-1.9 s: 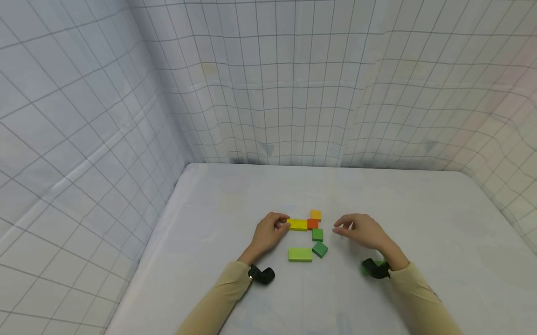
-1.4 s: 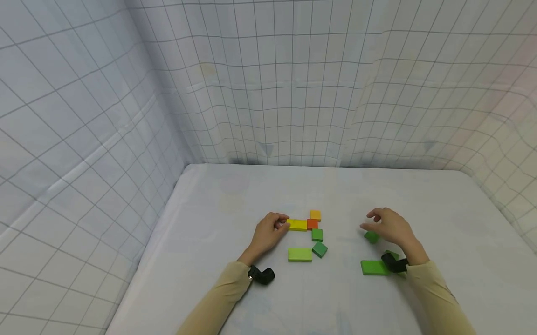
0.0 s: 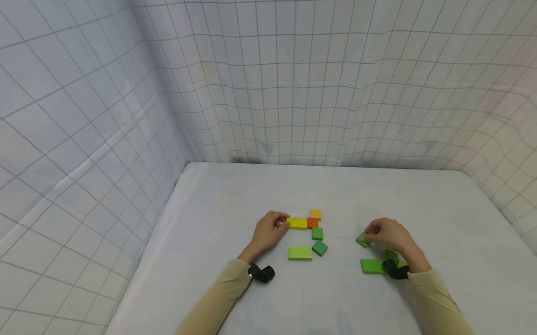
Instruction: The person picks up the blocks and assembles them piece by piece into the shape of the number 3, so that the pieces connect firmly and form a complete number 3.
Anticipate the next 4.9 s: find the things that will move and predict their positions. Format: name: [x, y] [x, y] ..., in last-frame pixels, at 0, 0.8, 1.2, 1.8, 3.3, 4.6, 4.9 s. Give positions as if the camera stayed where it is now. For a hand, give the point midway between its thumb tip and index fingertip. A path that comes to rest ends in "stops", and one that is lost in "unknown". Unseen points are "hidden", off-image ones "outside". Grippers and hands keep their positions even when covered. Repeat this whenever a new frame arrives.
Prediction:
green square block: [363, 240] [337, 260] [330, 272] [303, 283] [279, 260] [281, 252] [281, 250]
right hand: [354, 238] [329, 257] [324, 270] [297, 280] [274, 255] [276, 249] [277, 247]

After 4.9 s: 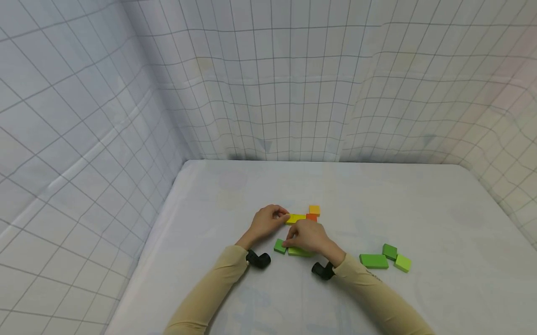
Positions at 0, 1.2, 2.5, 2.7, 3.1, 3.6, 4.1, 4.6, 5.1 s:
right hand: [276, 244] [279, 246] [278, 250] [278, 250] [278, 249] [279, 247] [303, 225] [341, 222] [378, 243]

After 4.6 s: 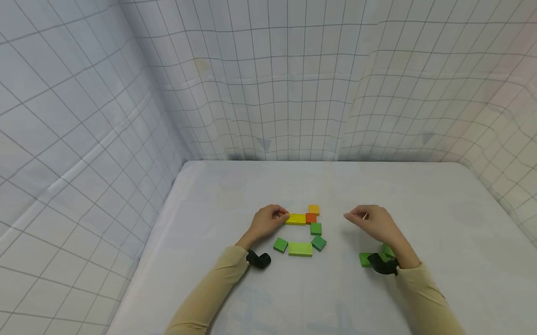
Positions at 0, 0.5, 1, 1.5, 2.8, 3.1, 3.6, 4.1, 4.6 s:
green square block: [388, 251] [388, 251] [382, 239] [357, 214] [313, 200] stops
right hand: [338, 219] [375, 240] [374, 239] [349, 215] [308, 200] [308, 199] [333, 218] [363, 256] [364, 249]

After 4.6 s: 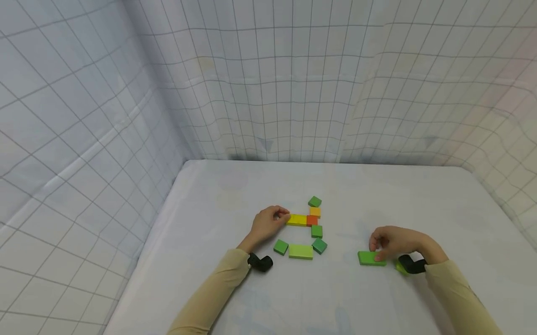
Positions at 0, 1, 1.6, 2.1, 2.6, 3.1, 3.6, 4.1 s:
long green rectangular block: [372, 258] [334, 193] [306, 186] [302, 192] stops
right hand: [366, 253] [331, 194] [301, 186] [297, 190] [297, 192] [309, 193] [359, 221] [393, 257]

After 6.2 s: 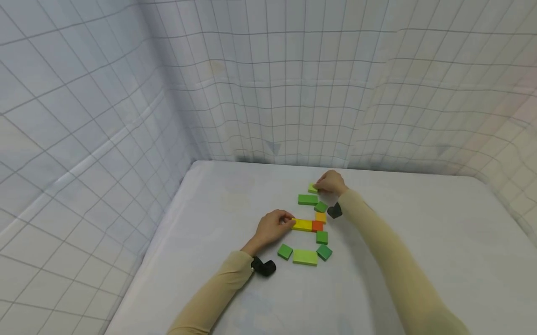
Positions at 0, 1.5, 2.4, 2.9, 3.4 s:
lime green square block: [313, 188] [291, 198] stops
right hand: [308, 186] [284, 194] stops

